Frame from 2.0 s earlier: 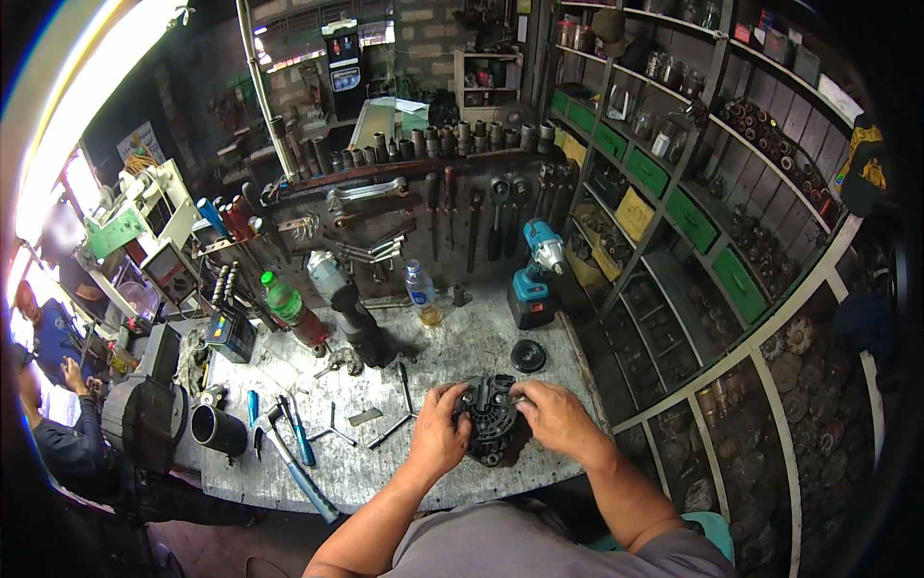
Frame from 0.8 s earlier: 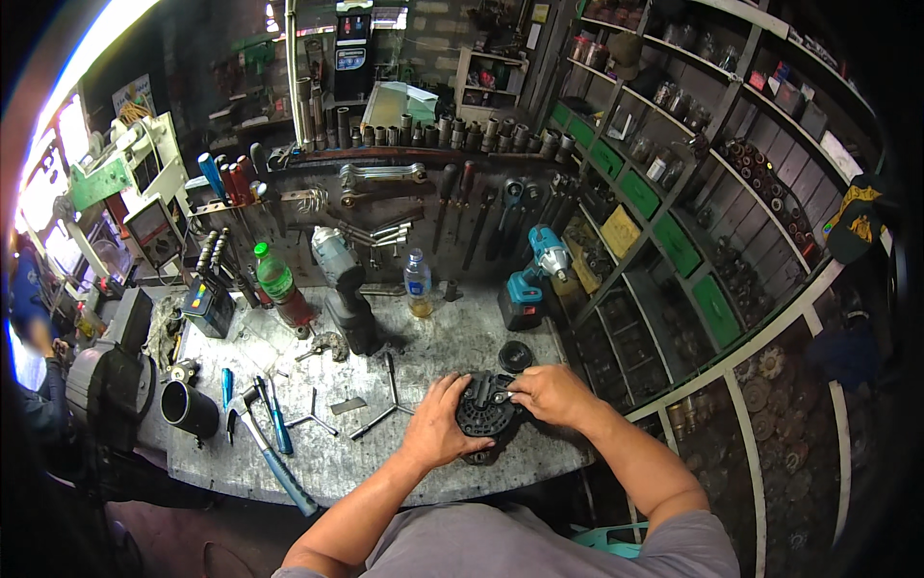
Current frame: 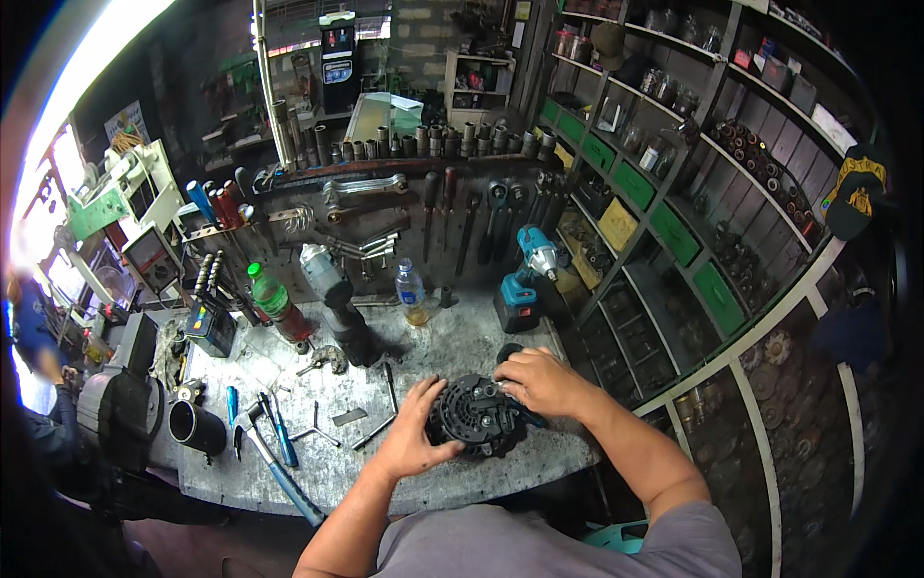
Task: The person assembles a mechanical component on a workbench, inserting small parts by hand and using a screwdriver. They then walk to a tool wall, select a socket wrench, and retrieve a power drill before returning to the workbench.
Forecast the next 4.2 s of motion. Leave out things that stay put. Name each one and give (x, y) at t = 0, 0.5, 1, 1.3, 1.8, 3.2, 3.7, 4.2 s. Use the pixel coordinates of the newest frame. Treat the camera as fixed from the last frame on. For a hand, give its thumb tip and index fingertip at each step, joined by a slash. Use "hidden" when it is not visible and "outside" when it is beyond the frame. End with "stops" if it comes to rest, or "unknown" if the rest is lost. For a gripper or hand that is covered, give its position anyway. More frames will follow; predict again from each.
left hand: (469, 455)/(444, 379) (483, 456)/(454, 389) (477, 456)/(456, 385) (480, 454)/(458, 385) (482, 457)/(459, 388) (483, 457)/(468, 388) stops

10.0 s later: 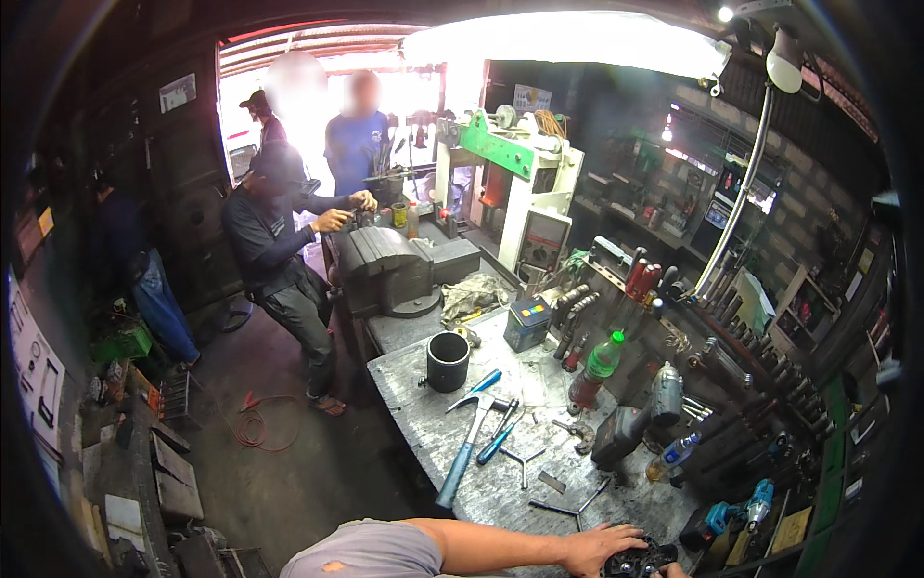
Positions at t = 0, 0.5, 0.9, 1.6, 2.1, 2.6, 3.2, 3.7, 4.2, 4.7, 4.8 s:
black alternator: (635, 562) (632, 565) (627, 568) (621, 564) stops
left hand: outside/(644, 545) outside/(644, 547) outside/(639, 544) (600, 476)/(596, 477) (603, 540)/(610, 534) (601, 568)/(614, 564) (604, 571)/(615, 566) (599, 573)/(617, 565) (603, 571)/(616, 563) stops
right hand: (654, 572)/(660, 572) (658, 574)/(663, 566) outside/(660, 572) outside outside outside (630, 506)/(630, 494) (608, 490)/(604, 481) (654, 566)/(662, 554) (639, 574)/(645, 558) (638, 573)/(644, 558)

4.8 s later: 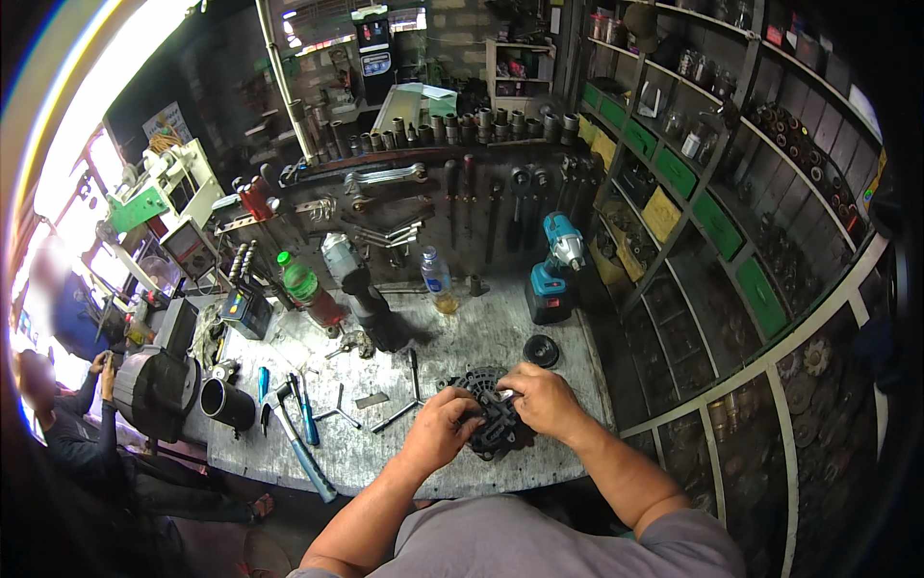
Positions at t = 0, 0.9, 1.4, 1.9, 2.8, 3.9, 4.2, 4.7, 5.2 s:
left hand: (479, 422)/(481, 407) (481, 423)/(481, 406) (480, 423)/(479, 408) (478, 421)/(477, 407) (478, 425)/(479, 411) (408, 432)/(408, 418) (393, 463)/(393, 452) (428, 468)/(426, 458) (423, 471)/(421, 462)
right hand: (515, 398)/(502, 383) (505, 396)/(509, 380) (508, 397)/(504, 380) (509, 394)/(509, 378) (507, 400)/(506, 382) (561, 413)/(566, 400) (541, 453)/(540, 434) (537, 447)/(535, 434) (550, 405)/(547, 395)

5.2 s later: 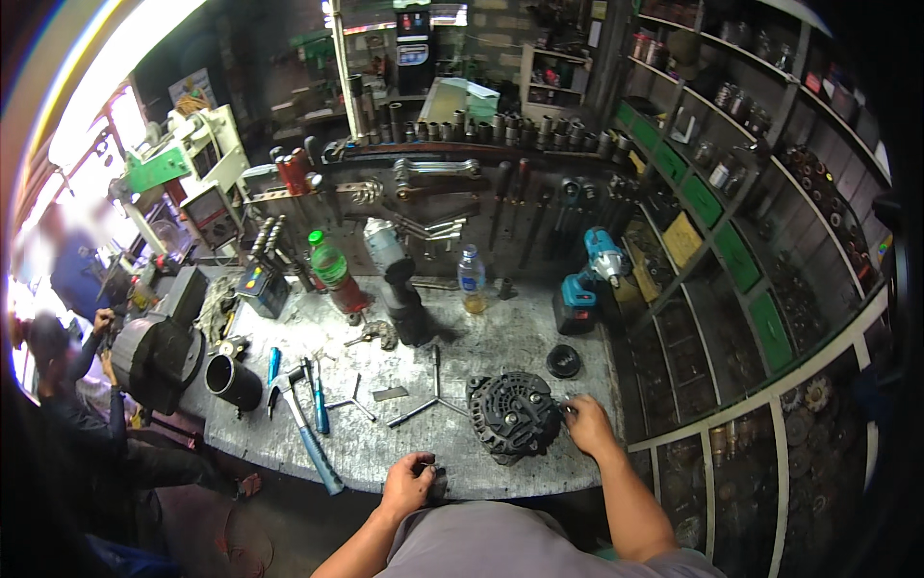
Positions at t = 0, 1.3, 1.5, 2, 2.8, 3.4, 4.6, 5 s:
black alternator: (514, 415) (512, 407) (464, 449) outside outside hidden hidden hidden
left hand: (433, 470)/(431, 460) (476, 382)/(486, 392) (444, 441)/(440, 440) outside outside unknown
right hand: (567, 415)/(565, 404) (529, 377)/(505, 389) (460, 408)/(443, 421) outside outside unknown

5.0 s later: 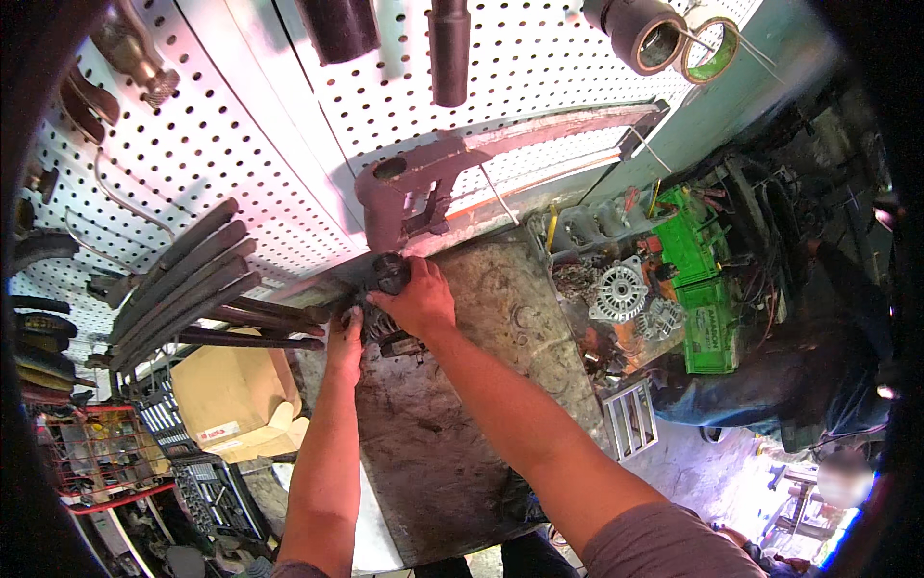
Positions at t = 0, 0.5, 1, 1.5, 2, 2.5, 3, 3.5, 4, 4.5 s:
dark green rag: (537, 507) (537, 507) (537, 507) (531, 489) outside hidden hidden hidden hidden hidden
left hand: (356, 303)/(346, 303) (310, 471)/(358, 442) (344, 567)/(351, 556) outside outside outside unknown
right hand: (374, 298)/(416, 257) (383, 294)/(427, 246) (579, 539)/(592, 521) (535, 462)/(541, 444) outside outside outside outside unknown

